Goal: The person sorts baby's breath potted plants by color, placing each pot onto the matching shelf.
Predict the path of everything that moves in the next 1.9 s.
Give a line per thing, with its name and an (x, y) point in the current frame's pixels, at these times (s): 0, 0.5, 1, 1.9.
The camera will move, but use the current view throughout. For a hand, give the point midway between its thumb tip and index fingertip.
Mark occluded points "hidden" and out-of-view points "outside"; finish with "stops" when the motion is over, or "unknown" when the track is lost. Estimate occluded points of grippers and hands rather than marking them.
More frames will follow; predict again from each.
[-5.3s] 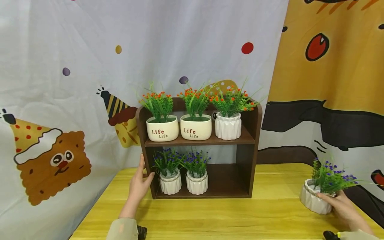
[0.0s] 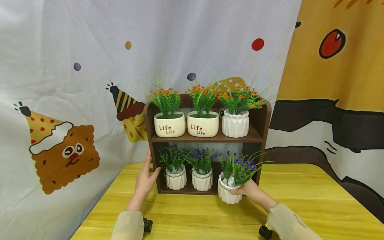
purple-flowered plant in white ribbed pot: (232, 182) (230, 177) (229, 173) (229, 173)
right hand: (232, 182) (230, 175) (228, 173) (232, 171)

